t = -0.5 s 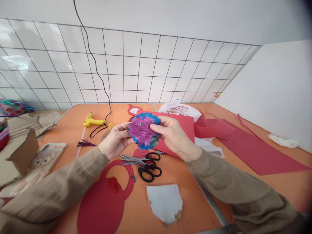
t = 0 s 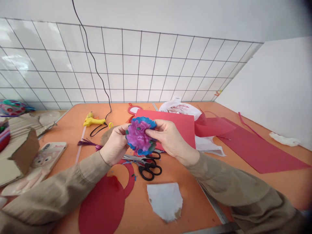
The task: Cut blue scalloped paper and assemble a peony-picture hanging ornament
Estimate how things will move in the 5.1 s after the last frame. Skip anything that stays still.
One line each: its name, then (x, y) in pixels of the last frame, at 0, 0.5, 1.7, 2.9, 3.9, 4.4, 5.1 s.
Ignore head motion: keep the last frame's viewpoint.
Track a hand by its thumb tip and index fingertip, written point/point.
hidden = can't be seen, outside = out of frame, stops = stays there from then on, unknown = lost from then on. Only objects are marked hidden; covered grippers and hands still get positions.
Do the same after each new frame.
blue scalloped paper with peony picture: (141, 135) (143, 134) (143, 136) (142, 135) (146, 140) stops
left hand: (142, 131)/(141, 130) (135, 122)/(142, 129) (144, 132)/(141, 125) (143, 128)/(137, 138) (144, 132)/(138, 137) (144, 131)/(138, 137) (143, 130)/(138, 136)
right hand: (144, 130)/(144, 129) (149, 126)/(149, 126) (147, 129)/(148, 132) (143, 136)/(143, 134) (151, 139)/(151, 141) (145, 135)/(156, 138) (145, 137)/(155, 139)

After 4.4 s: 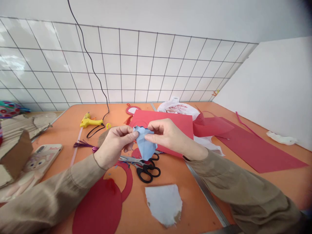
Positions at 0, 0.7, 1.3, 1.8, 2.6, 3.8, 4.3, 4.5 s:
blue scalloped paper with peony picture: (146, 142) (145, 143) (146, 144) (145, 147) (144, 142) (144, 133) (140, 134) (141, 134)
left hand: (141, 132)/(135, 138) (140, 130)/(135, 137) (140, 130)/(136, 138) (144, 135)/(136, 143) (139, 131)/(132, 142) (140, 130)/(147, 139) (148, 143)/(143, 142) (149, 143)/(144, 142)
right hand: (143, 136)/(154, 139) (142, 138)/(152, 140) (141, 133)/(154, 140) (141, 135)/(152, 142) (146, 129)/(147, 129) (147, 129)/(156, 138) (145, 130)/(154, 140) (145, 130)/(155, 140)

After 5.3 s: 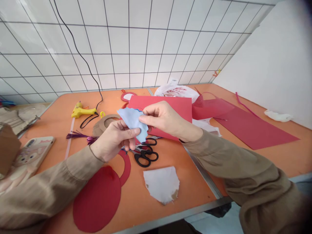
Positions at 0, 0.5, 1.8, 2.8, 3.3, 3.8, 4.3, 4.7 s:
blue scalloped paper with peony picture: (135, 123) (134, 121) (128, 119) (120, 114) (115, 110) (116, 111) (108, 109) (112, 111)
large black-handled scissors: (140, 148) (140, 148) (140, 148) (140, 148) (136, 148) (138, 148) (158, 109) (158, 109)
left hand: (145, 129)/(140, 132) (133, 116)/(129, 122) (131, 117)/(127, 123) (128, 112)/(121, 120) (124, 108)/(117, 114) (123, 108)/(116, 116) (116, 106)/(115, 106) (123, 111)/(120, 109)
right hand: (137, 118)/(149, 127) (140, 118)/(154, 124) (137, 121)/(143, 122) (141, 117)/(146, 126) (145, 150)/(145, 145) (153, 150)/(148, 150) (166, 118)/(152, 108) (158, 135)/(151, 114)

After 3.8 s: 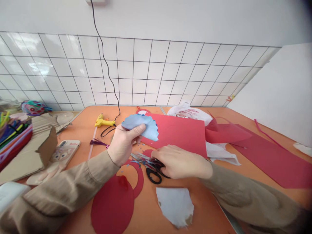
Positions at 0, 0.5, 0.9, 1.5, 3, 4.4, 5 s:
large black-handled scissors: (152, 162) (175, 128) (178, 129) (174, 122) (173, 126) (167, 139) (166, 139)
left hand: (148, 125)/(141, 130) (144, 122)/(142, 122) (150, 127)/(146, 125) (153, 132)/(146, 133) (153, 128)/(147, 129) (149, 125)/(143, 127) (149, 126)/(143, 127)
right hand: (167, 167)/(162, 166) (182, 137)/(169, 127) (177, 151)/(170, 132) (164, 135)/(165, 125) (175, 138)/(156, 130) (162, 157)/(157, 147) (160, 156)/(158, 148)

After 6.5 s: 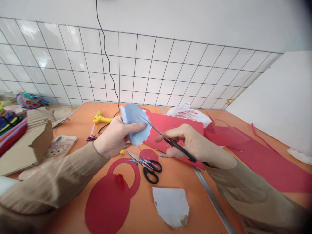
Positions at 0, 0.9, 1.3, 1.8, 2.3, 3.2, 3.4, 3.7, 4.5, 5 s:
blue scalloped paper with peony picture: (136, 124) (136, 124) (137, 125) (137, 126) (139, 128) (139, 130) stops
left hand: (149, 124)/(144, 125) (149, 123)/(144, 125) (149, 123)/(145, 123) (152, 124)/(146, 125) (152, 126)/(148, 125) (154, 128)/(152, 129) (155, 128)/(151, 129) stops
right hand: (160, 156)/(159, 148) (160, 153)/(158, 146) (159, 154)/(158, 147) (159, 154)/(159, 146) (161, 154)/(156, 145) (159, 157)/(155, 148) (160, 157)/(154, 148) (160, 157)/(152, 147) (159, 156)/(157, 150) (159, 154)/(159, 149)

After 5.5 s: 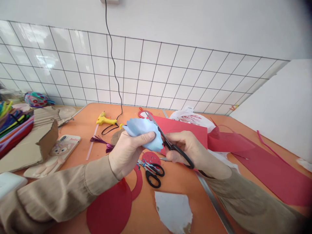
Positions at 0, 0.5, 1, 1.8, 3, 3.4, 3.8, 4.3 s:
blue scalloped paper with peony picture: (144, 133) (144, 133) (140, 131) (141, 132) (142, 134) (142, 134) (143, 133) (137, 134)
large black-handled scissors: (164, 139) (165, 139) (165, 140) (163, 140) (164, 139) (161, 138) (169, 137) (183, 159)
left hand: (160, 132)/(154, 131) (157, 129)/(154, 130) (154, 126)/(149, 126) (155, 126)/(151, 129) (160, 128)/(147, 137) (160, 132)/(150, 138) (160, 129)/(151, 135) (156, 142)/(143, 142)
right hand: (163, 157)/(162, 152) (163, 158)/(159, 151) (164, 161)/(159, 151) (167, 159)/(158, 152) (155, 143)/(156, 134) (154, 141)/(155, 137) (156, 142)/(157, 133) (184, 174)/(174, 163)

